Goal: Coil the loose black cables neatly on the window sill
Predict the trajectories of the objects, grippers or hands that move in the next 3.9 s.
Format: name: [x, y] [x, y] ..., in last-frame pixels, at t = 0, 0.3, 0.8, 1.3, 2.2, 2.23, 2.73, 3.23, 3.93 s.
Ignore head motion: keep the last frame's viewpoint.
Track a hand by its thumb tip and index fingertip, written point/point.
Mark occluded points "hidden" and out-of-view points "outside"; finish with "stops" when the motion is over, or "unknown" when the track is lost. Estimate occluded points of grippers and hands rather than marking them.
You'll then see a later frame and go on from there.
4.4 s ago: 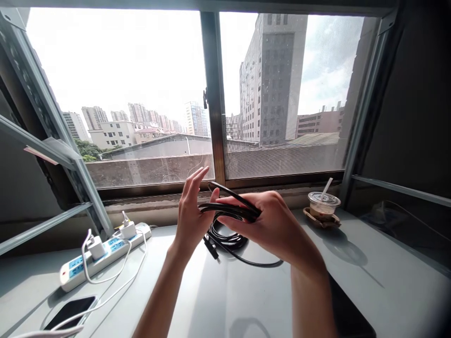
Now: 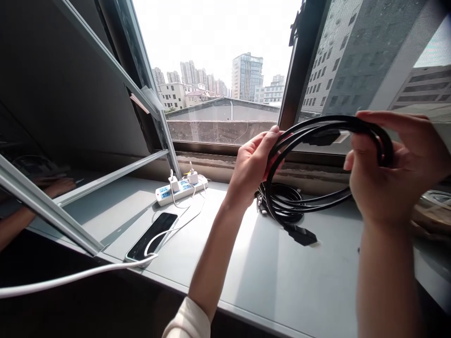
black HDMI cable: [326, 169] [329, 170] [329, 179] [336, 173] [324, 171] [325, 170] [325, 165] [313, 170] [335, 155]
left hand: [276, 129]/[293, 139] [282, 139]/[296, 129] [301, 137]/[315, 135] [327, 153]/[315, 142] [289, 123]/[297, 152] [289, 125]/[299, 153] [281, 127]/[304, 144] [280, 130]/[299, 148] [297, 168]/[296, 175]
right hand: [350, 145]/[352, 115] [364, 135]/[366, 114] [345, 141]/[341, 126] [357, 134]/[349, 123] [332, 157]/[340, 127] [333, 156]/[341, 127] [332, 148]/[348, 120] unknown

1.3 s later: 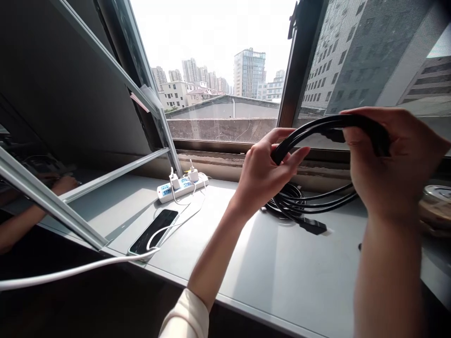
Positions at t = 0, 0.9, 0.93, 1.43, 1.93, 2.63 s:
black HDMI cable: [328, 167] [315, 164] [315, 164] [316, 159] [304, 164] [331, 149]
left hand: [319, 147]/[308, 136] [280, 117]/[289, 146] [280, 119]/[291, 147] [272, 122]/[293, 137] [273, 124]/[290, 142] [293, 163]/[292, 171]
right hand: [350, 127]/[342, 116] [323, 151]/[331, 120] [324, 150]/[332, 120] [323, 141]/[338, 112] unknown

